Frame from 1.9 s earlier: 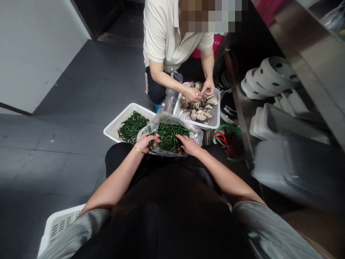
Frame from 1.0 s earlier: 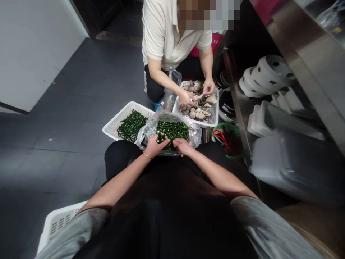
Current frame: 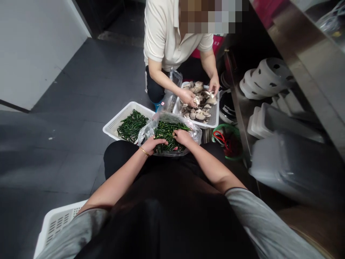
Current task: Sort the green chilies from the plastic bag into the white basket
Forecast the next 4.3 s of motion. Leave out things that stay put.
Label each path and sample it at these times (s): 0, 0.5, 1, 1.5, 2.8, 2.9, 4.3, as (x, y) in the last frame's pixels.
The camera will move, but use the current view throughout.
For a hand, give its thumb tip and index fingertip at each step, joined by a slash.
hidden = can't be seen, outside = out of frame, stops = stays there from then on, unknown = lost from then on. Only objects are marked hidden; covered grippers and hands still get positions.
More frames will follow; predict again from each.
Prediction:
left hand: (167, 141)/(166, 141) (173, 145)/(171, 142) (163, 141)/(164, 141) (168, 140)/(165, 138) (137, 118)/(136, 116) (158, 133)/(158, 129) (166, 129)/(163, 132)

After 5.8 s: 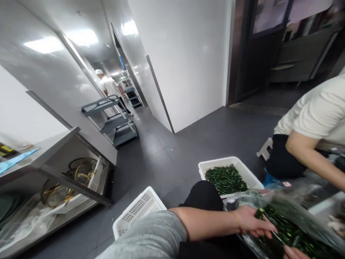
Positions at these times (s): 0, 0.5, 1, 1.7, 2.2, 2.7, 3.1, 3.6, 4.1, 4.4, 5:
handful of green chilies: (261, 217) (255, 217) (254, 210) (266, 220) (275, 225) (280, 182) (280, 228) (274, 201) (270, 225) (262, 218) (263, 222)
left hand: (283, 229)/(278, 234) (269, 217)/(267, 216) (269, 212)/(266, 213) (286, 233)/(275, 231) (292, 240)/(278, 234) (294, 198)/(281, 190) (305, 241)/(281, 228) (298, 209)/(287, 210) (286, 224)/(277, 226) (276, 222)/(278, 222) (284, 230)/(278, 230)

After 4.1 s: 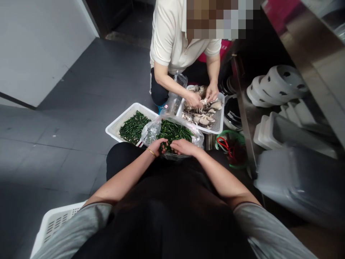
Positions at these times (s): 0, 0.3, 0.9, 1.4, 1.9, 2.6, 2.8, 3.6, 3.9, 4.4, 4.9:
handful of green chilies: (164, 147) (159, 148) (161, 149) (166, 148) (157, 150) (163, 150) (163, 154) (160, 150) (157, 145) (160, 150) (155, 147)
left hand: (169, 139)/(166, 144) (165, 143)/(166, 142) (169, 144)/(167, 146) (174, 147)/(172, 147) (164, 143)/(163, 145) (169, 144)/(167, 144) (172, 150)/(172, 150) (169, 146)/(168, 146) (165, 142)/(164, 143) (168, 144)/(166, 144) (163, 142)/(163, 139)
right hand: (169, 144)/(172, 148) (170, 127)/(171, 128) (167, 133)/(167, 131) (174, 137)/(176, 141) (172, 137)/(171, 135) (174, 150)/(175, 153) (176, 145)/(177, 149) (176, 136)/(172, 134) (174, 137)/(175, 136) (173, 148)/(173, 154) (176, 139)/(177, 140)

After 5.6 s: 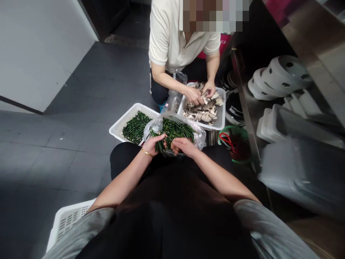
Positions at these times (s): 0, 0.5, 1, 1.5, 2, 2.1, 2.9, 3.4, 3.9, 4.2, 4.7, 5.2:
handful of green chilies: (159, 143) (158, 141) (152, 144) (155, 141) (155, 146) (154, 144) (84, 124) (163, 145) (164, 147) (164, 146) (157, 145) (167, 134)
left hand: (166, 134)/(167, 136) (162, 131)/(161, 134) (159, 138)/(158, 137) (162, 136)/(161, 134) (163, 141)/(160, 139) (161, 139)/(159, 138) (94, 114)/(92, 117) (171, 139)/(168, 139) (170, 155)/(168, 150) (173, 153)/(170, 149) (164, 143)/(163, 139) (174, 138)/(171, 134)
right hand: (172, 140)/(173, 147) (163, 141)/(169, 147) (165, 133)/(166, 131) (169, 138)/(169, 140) (168, 144)/(173, 151) (170, 139)/(173, 148) (180, 135)/(180, 134) (173, 149)/(170, 146) (169, 150)/(175, 156) (172, 147)/(175, 155) (189, 139)/(190, 138) (176, 136)/(178, 135)

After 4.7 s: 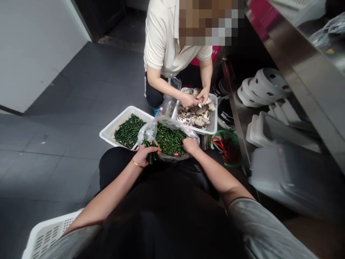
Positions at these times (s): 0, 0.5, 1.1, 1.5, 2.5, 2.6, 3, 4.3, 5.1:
handful of green chilies: (151, 152) (162, 141) (122, 128) hidden hidden hidden hidden hidden hidden
left hand: (158, 149)/(157, 145) (169, 145)/(166, 140) (133, 127)/(129, 123) unknown
right hand: (184, 145)/(184, 144) (171, 142)/(173, 141) (179, 143)/(178, 137) (168, 143)/(165, 141) (165, 156)/(169, 163) (165, 157)/(168, 162) (176, 141)/(177, 140) (174, 143)/(176, 144) (179, 150)/(181, 147)

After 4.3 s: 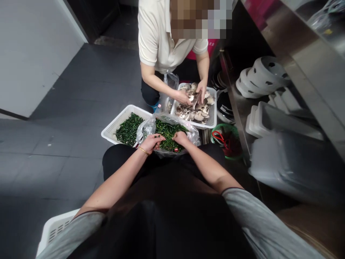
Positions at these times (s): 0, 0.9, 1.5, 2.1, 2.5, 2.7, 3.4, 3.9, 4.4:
left hand: (165, 138)/(164, 139) (163, 136)/(162, 142) (172, 140)/(164, 142) (163, 139)/(162, 140) (168, 141)/(164, 143) (164, 140)/(164, 142) (166, 142)/(165, 143) (161, 140)/(160, 141) (163, 139)/(163, 140)
right hand: (173, 138)/(175, 140) (178, 145)/(180, 142) (170, 147)/(171, 151) (175, 139)/(176, 140) (165, 142)/(166, 146) (164, 154)/(166, 158) (165, 148)/(167, 154) (178, 140)/(181, 140) (180, 134)/(180, 135)

